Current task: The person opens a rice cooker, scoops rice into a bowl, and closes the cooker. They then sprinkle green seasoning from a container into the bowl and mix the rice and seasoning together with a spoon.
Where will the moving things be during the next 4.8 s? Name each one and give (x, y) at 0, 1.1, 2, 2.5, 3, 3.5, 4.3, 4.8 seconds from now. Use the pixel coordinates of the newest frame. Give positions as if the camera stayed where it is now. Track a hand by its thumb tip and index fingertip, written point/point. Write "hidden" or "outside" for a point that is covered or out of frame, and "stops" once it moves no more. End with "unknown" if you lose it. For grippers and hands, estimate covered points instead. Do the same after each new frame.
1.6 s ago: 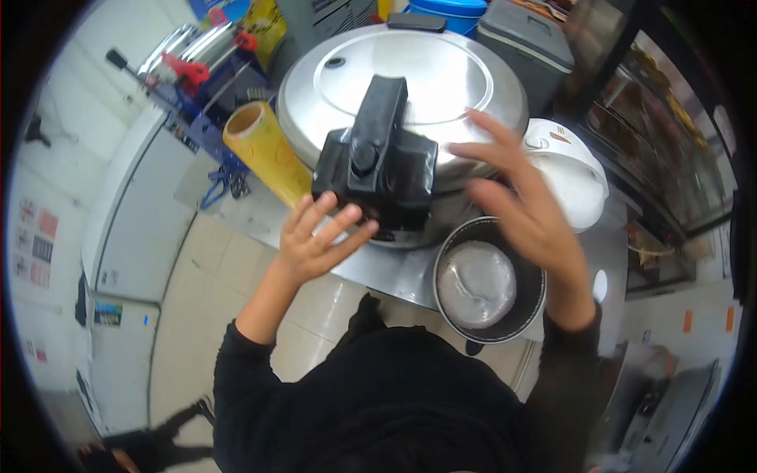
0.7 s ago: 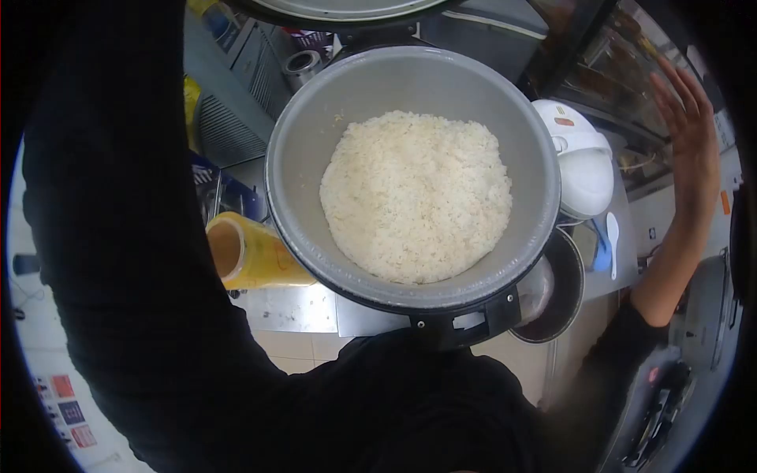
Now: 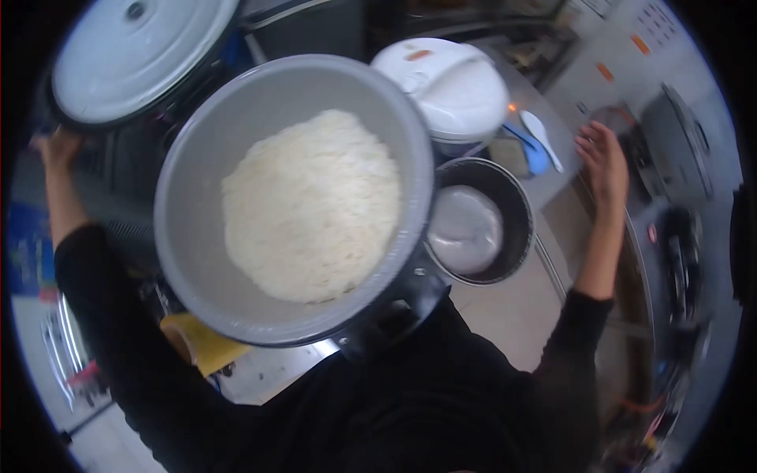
blue rice scoop: (531, 150) (411, 30) (273, 161) (305, 195) (299, 193) (533, 110) (269, 153) (295, 167)
right hand: (606, 132)/(587, 124) (495, 66)/(466, 53) (302, 118)/(287, 114) (333, 165)/(326, 154) (324, 160)/(319, 147) (553, 122)/(544, 113) (333, 107)/(307, 92) (336, 133)/(312, 125)

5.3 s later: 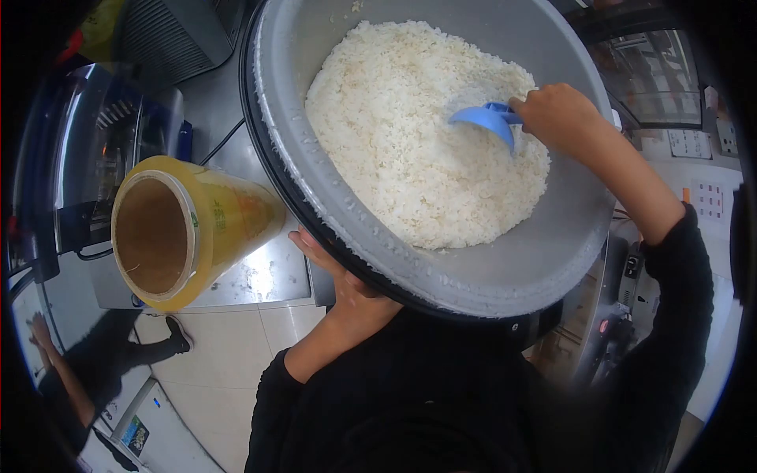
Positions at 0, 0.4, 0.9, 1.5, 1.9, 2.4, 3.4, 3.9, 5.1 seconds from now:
blue rice scoop: (487, 122) (471, 152) (636, 119) (568, 239) (583, 104) (471, 87) (458, 162) (559, 133) (598, 244)
left hand: (410, 279)/(395, 242) (410, 271)/(392, 238) (391, 263)/(368, 235) (364, 255)/(343, 230) (406, 279)/(376, 234) (399, 281)/(373, 238) (388, 275)/(355, 237) (432, 348)/(341, 302) unknown
right hand: (531, 125)/(526, 110) (517, 153)/(517, 140) (646, 154)/(635, 131) (589, 257)/(593, 237) (631, 133)/(632, 118) (514, 87)/(515, 79) (501, 153)/(496, 137) (594, 152)/(579, 141) (594, 262)/(602, 256)

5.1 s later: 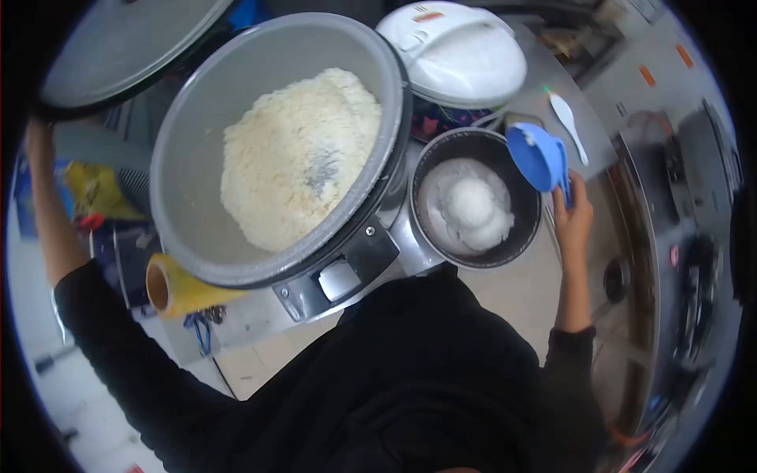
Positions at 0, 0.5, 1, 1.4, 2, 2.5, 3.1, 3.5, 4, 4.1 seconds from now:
steel rice cooker lid with black handle: (132, 47) (201, 65) (267, 134) stops
blue rice scoop: (541, 160) (573, 109) (545, 130) (466, 51) (201, 100) stops
square green seasoning container: (523, 123) (523, 123) (523, 123) (523, 123) (523, 123) (523, 123) (542, 151) (548, 162) (548, 156) (568, 154)
square container lid with clips: (524, 121) (524, 121) (524, 121) (524, 121) (524, 121) (524, 121) (540, 149) (552, 145) (523, 118) (523, 118)
right hand: (557, 184)/(565, 171) (582, 133)/(578, 123) (573, 147)/(568, 128) (534, 91)/(525, 42) (565, 91)/(555, 61) (551, 158)/(547, 138) (554, 133)/(549, 128) (573, 126)/(567, 119) (552, 110)/(550, 108) (580, 121)/(577, 118)

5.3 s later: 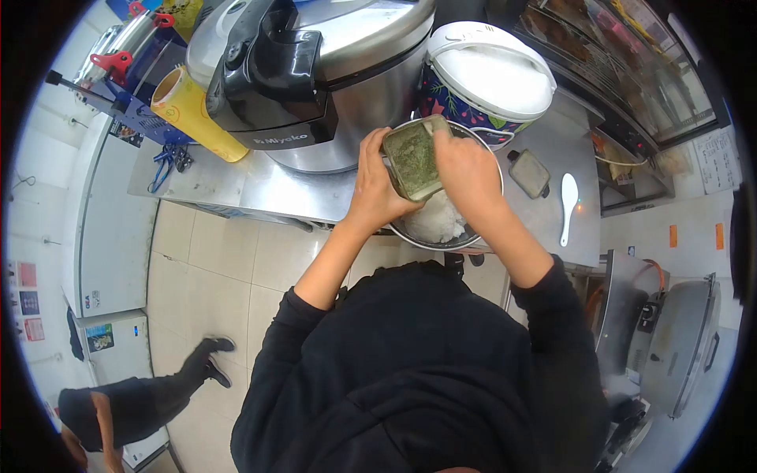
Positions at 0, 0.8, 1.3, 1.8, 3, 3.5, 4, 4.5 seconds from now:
square green seasoning container: (415, 158) (430, 160) (443, 150) (440, 164) (437, 161) (410, 155) (426, 155) (415, 157)
small seasoning spoon: hidden (439, 148) (437, 152) (451, 160) (446, 190) (481, 191) (435, 181) (457, 153)
left hand: (424, 191)/(386, 128) (438, 192)/(414, 134) (446, 188)/(424, 130) (443, 198)/(427, 136) (433, 189)/(427, 140) (410, 186)/(394, 133) (421, 182)/(417, 133) (410, 188)/(404, 136)
right hand: (443, 154)/(443, 146) (443, 156)/(445, 159) (436, 165)/(433, 160) (461, 178)/(449, 163) (445, 185)/(437, 182) (475, 192)/(472, 187) (435, 176)/(429, 173) (466, 161)/(464, 160)

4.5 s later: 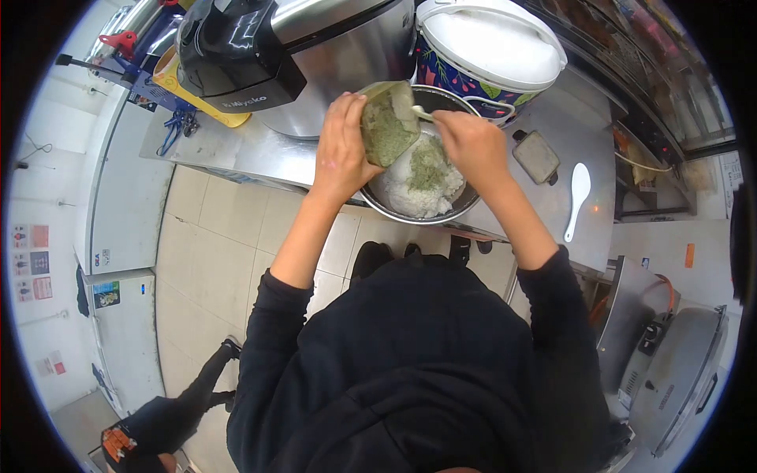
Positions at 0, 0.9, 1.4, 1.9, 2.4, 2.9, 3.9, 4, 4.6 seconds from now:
square green seasoning container: (388, 121) (387, 122) (375, 120) (389, 125) (389, 121) (413, 124) (412, 145) (412, 140) (533, 224)
small seasoning spoon: (423, 114) (405, 121) (428, 123) (406, 122) (420, 167) (413, 149) (475, 119) (420, 124) (541, 227)
left hand: (382, 153)/(365, 96) (381, 153)/(365, 97) (371, 153)/(347, 96) (382, 158)/(364, 100) (382, 152)/(368, 96) (397, 158)/(397, 101) (414, 161)/(380, 110) (412, 170)/(381, 106) (528, 264)/(513, 176)
right hand: (444, 127)/(443, 126) (424, 134)/(420, 128) (433, 123)/(428, 126) (426, 129)/(427, 128) (438, 168)/(437, 161) (425, 148)/(422, 146) (490, 142)/(491, 134) (449, 140)/(449, 130) (530, 173)/(545, 132)

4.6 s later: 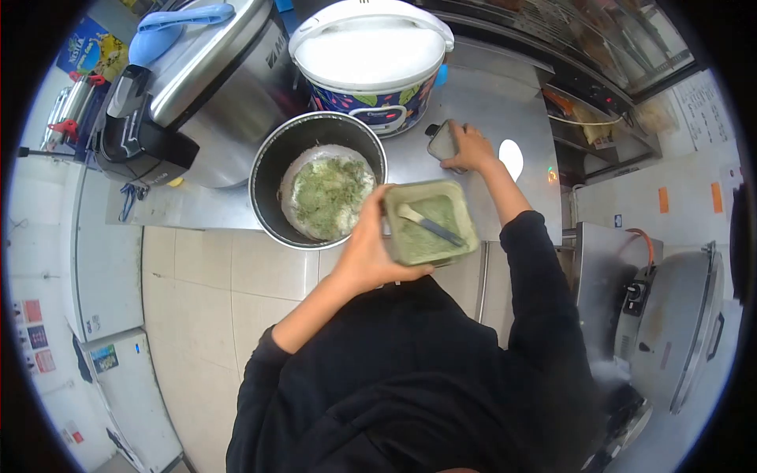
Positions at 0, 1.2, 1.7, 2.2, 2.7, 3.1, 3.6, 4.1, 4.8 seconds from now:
square green seasoning container: (429, 222) (440, 201) (439, 197) (439, 199) (477, 123) (502, 83) stops
square container lid with clips: (444, 142) (440, 198) (438, 195) (438, 196) (479, 116) (503, 78) stops
white rice paddle: (511, 162) (511, 162) (511, 162) (511, 162) (511, 162) (510, 172) (380, 160) (302, 190) (306, 187)
left hand: (424, 266)/(387, 181) (442, 229)/(420, 175) (440, 229)/(419, 174) (439, 229)/(417, 175) (446, 232)/(420, 177) (449, 227)/(431, 177) (249, 197)/(236, 191) (253, 189)/(254, 176) (253, 188)/(253, 173)
right hand: (446, 165)/(454, 119) (460, 224)/(432, 175) (459, 220)/(433, 171) (459, 221)/(432, 170) (485, 137)/(484, 91) (504, 179)/(520, 174) (434, 164)/(421, 144) (321, 199)/(319, 188) (319, 197)/(333, 190)

